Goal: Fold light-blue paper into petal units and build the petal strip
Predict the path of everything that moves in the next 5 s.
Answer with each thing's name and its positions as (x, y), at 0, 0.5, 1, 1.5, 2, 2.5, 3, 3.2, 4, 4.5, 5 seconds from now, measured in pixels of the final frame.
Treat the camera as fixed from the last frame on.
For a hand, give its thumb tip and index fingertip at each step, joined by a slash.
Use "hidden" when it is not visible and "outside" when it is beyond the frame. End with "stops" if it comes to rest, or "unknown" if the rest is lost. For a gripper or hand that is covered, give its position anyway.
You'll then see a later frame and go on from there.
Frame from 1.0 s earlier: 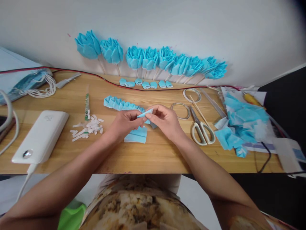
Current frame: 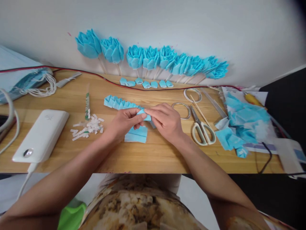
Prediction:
light-blue folded paper petal: (144, 115) (143, 113) (143, 112) (143, 112) (139, 111) (141, 112) (140, 117) (129, 107) (129, 105) (125, 103) (126, 104)
thin roll of white tape: (182, 111) (182, 111) (182, 111) (182, 111) (182, 111) (173, 108) (148, 111) (149, 104) (149, 100) (145, 96) (148, 97)
white-handled scissors: (201, 127) (201, 127) (201, 127) (201, 127) (201, 127) (201, 127) (201, 127) (201, 127) (201, 127) (201, 127) (226, 121)
left hand: (150, 116)/(143, 123) (146, 114)/(141, 120) (147, 113)/(142, 118) (149, 115)/(143, 117) (144, 112)/(139, 116) (146, 113)/(141, 116) (144, 118)/(138, 123) (132, 107)/(128, 115) (132, 107)/(128, 114) (129, 104)/(124, 111) (130, 104)/(124, 113)
right hand: (152, 113)/(141, 114) (152, 109)/(146, 113) (148, 114)/(151, 117) (148, 114)/(151, 117) (179, 99)/(174, 97) (177, 114)/(176, 115) (156, 110)/(150, 110) (162, 106)/(152, 103) (175, 99)/(169, 106) (203, 123)/(200, 120) (214, 125)/(206, 113)

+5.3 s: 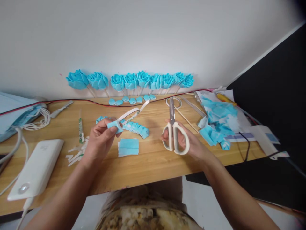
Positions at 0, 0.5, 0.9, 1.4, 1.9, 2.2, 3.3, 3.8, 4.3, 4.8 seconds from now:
light-blue folded paper petal: (115, 127) (115, 126) (120, 129) (120, 129) (117, 126) (115, 126) (120, 128) (113, 123) (115, 125) (116, 126)
thin roll of white tape: (128, 116) (128, 115) (134, 118) (134, 118) (129, 115) (128, 113) (132, 116) (125, 113) (132, 118) (136, 123)
white-handled scissors: (174, 130) (163, 128) (152, 123) (154, 123) (161, 116) (156, 127) (155, 127) (171, 142) (172, 147) (175, 144)
short white tape piece: hidden hidden hidden hidden hidden hidden hidden (160, 135) (159, 143) (159, 143)
left hand: (118, 126)/(116, 132) (118, 127)/(116, 132) (123, 131)/(119, 134) (123, 131)/(120, 134) (120, 127)/(117, 132) (120, 126)/(116, 131) (124, 128)/(119, 134) (115, 122)/(112, 127) (116, 124)/(116, 132) (118, 125)/(119, 131)
right hand: (175, 137)/(166, 121) (159, 138)/(153, 122) (147, 131)/(145, 119) (148, 128)/(145, 118) (153, 122)/(151, 113) (150, 129)/(147, 121) (148, 130)/(146, 121) (175, 146)/(169, 139) (176, 147)/(171, 142) (145, 129)/(140, 124)

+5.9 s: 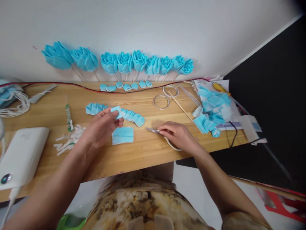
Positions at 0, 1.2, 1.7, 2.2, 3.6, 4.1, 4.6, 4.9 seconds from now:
light-blue folded paper petal: (117, 112) (123, 119) (122, 120) (122, 119) (124, 118) stops
short white tape piece: (156, 131) (127, 113) (127, 118) (127, 117) (128, 117) (129, 118) (129, 120) (130, 121)
left hand: (119, 112)/(118, 116) (128, 117)/(123, 123) (130, 120)/(125, 124) (130, 120)/(124, 123) (128, 119)/(125, 123) (128, 118)/(124, 125) stops
right hand: (160, 131)/(157, 132) (134, 118)/(124, 119) (134, 121)/(122, 123) (131, 120)/(125, 121) (131, 113)/(125, 109) (127, 121)/(123, 115) (128, 120)/(124, 116) (129, 118)/(129, 118)

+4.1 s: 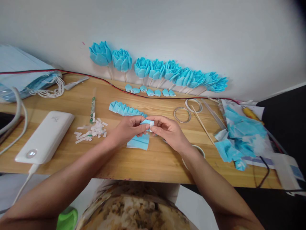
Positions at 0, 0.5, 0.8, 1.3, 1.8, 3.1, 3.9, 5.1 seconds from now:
light-blue folded paper petal: (148, 125) (148, 125) (148, 125) (151, 124) (150, 117) (157, 124) (155, 121) (151, 125)
left hand: (151, 126)/(145, 131) (151, 126)/(145, 132) (149, 127)/(144, 132) (152, 124)/(147, 132) (149, 122)/(143, 125) (153, 125)/(147, 133) (151, 126)/(147, 129) (152, 126)/(145, 131)
right hand: (150, 128)/(145, 120) (150, 127)/(146, 122) (151, 125)/(150, 124) (153, 123)/(156, 127) (155, 121)/(156, 127) (156, 120)/(157, 125) (154, 122)/(156, 129) (173, 131)/(169, 133)

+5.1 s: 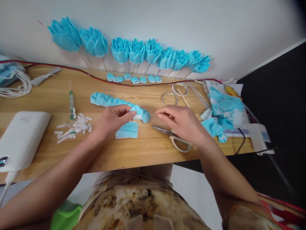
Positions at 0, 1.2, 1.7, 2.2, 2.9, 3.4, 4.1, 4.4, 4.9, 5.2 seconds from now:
white-handled scissors: (173, 137) (173, 137) (173, 137) (173, 137) (173, 137) (173, 137) (173, 137) (173, 137) (173, 126) (185, 121)
short white tape piece: (137, 118) (138, 120) (137, 120) (137, 120) (135, 119) (136, 116) (136, 114) (138, 115) (137, 112) (137, 111)
short white tape piece: hidden (160, 115) (142, 112) (141, 114) (137, 113) (138, 110) (138, 108) (140, 110) (139, 107) (139, 105)
right hand: (159, 116)/(155, 118) (163, 116)/(161, 117) (147, 113)/(142, 113) (145, 114)/(142, 115) (144, 116)/(137, 116) (144, 111)/(140, 99) (141, 105)/(135, 98) (144, 102)/(139, 95) (174, 127)/(167, 122) (162, 113)/(156, 110)

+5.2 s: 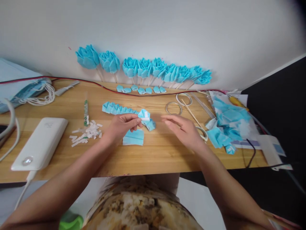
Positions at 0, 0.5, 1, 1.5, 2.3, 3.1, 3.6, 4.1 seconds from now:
light-blue folded paper petal: (144, 116) (143, 117) (148, 121) (145, 118) (144, 119) (143, 117) (143, 117) (147, 124)
left hand: (144, 120)/(141, 125) (141, 120)/(136, 125) (144, 122)/(144, 124) (142, 119)/(139, 124) (143, 120)/(138, 125) (142, 118)/(138, 122) (143, 120)/(135, 125) (146, 127)/(138, 131)
right hand: (167, 122)/(162, 119) (144, 120)/(148, 124) (147, 115)/(149, 120) (148, 114)/(149, 123) (145, 119)/(147, 125) (147, 115)/(147, 125) (144, 121)/(149, 128) (144, 119)/(146, 123)

